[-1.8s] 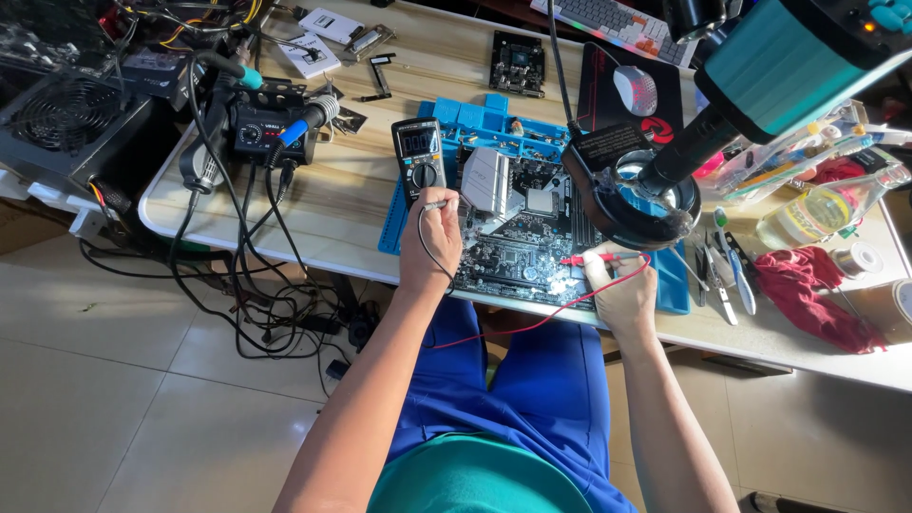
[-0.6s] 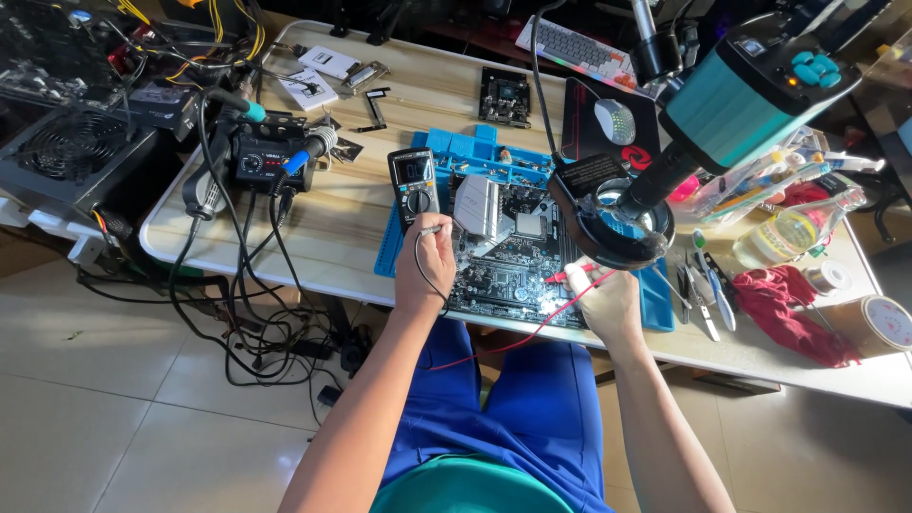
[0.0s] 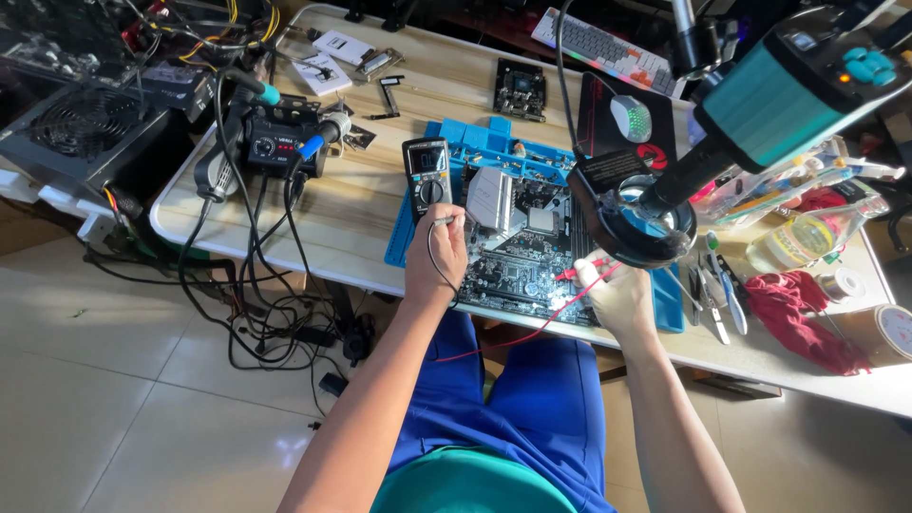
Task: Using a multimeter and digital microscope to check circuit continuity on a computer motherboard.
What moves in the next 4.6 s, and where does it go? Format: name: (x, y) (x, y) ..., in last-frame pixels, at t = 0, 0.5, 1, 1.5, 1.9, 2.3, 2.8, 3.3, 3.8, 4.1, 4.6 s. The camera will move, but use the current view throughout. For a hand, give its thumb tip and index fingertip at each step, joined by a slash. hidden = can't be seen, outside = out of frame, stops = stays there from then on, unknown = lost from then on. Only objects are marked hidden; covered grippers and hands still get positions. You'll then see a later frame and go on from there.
red multimeter probe: (581, 269) (579, 265) (580, 266) (579, 264) (579, 264) (580, 267) (581, 274) (584, 276) (584, 278) (583, 278) (621, 286)
right hand: (575, 262)/(576, 266) (580, 256)/(580, 262) (580, 258)/(581, 265) (574, 258)/(576, 265) (576, 259)/(576, 266) (577, 264)/(577, 269) (581, 270)/(583, 272) (580, 275)/(582, 276) (580, 273)/(581, 276) (582, 274)/(585, 277) (612, 287)/(607, 275)

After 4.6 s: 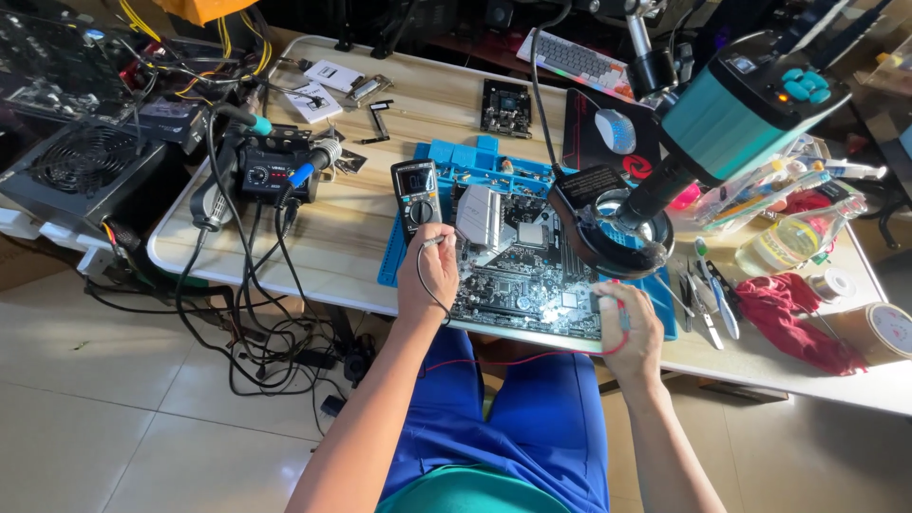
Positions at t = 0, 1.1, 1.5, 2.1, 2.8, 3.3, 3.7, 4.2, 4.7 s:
black multimeter probe: (435, 241) (422, 238) (422, 242) (455, 323) (444, 331) stops
red multimeter probe: (613, 298) (618, 301) (615, 301) (619, 309) (617, 315) stops
left hand: (449, 238)/(450, 235) (438, 232)/(439, 233) (439, 230)/(443, 232) (459, 296)/(452, 288) (469, 330)/(459, 298) (470, 330)/(452, 310) stops
right hand: (603, 299)/(598, 287) (599, 297)/(601, 294) (594, 302)/(606, 295) (586, 340)/(600, 315) (589, 337)/(599, 331) (590, 343)/(600, 333) (587, 344)/(598, 335) stops

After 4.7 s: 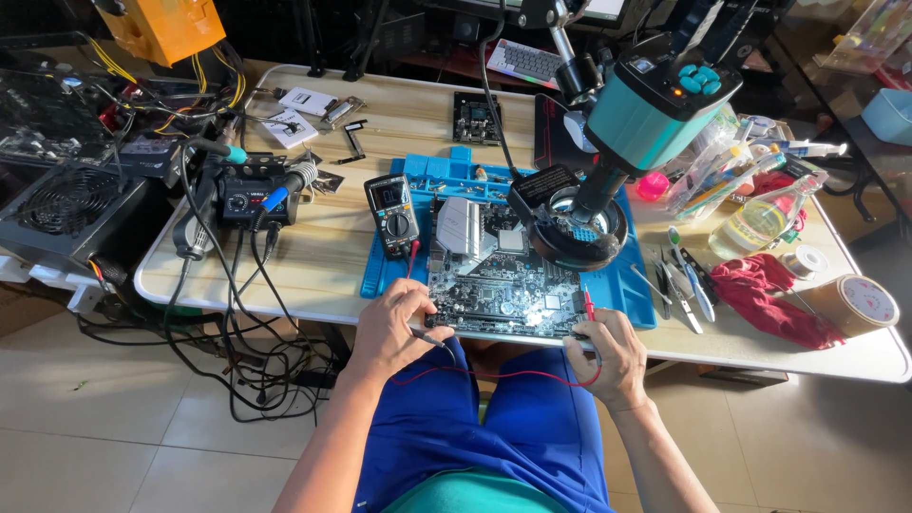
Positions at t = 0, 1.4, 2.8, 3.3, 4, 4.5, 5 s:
red multimeter probe: (589, 309) (589, 312) (587, 310) (600, 280) (603, 281) (601, 274) (596, 276)
right hand: (568, 334)/(576, 331) (568, 336)/(576, 330) (562, 335)/(573, 334) (577, 294)/(583, 280) (581, 287)/(588, 271) (576, 282)/(590, 265) (575, 285)/(585, 270)

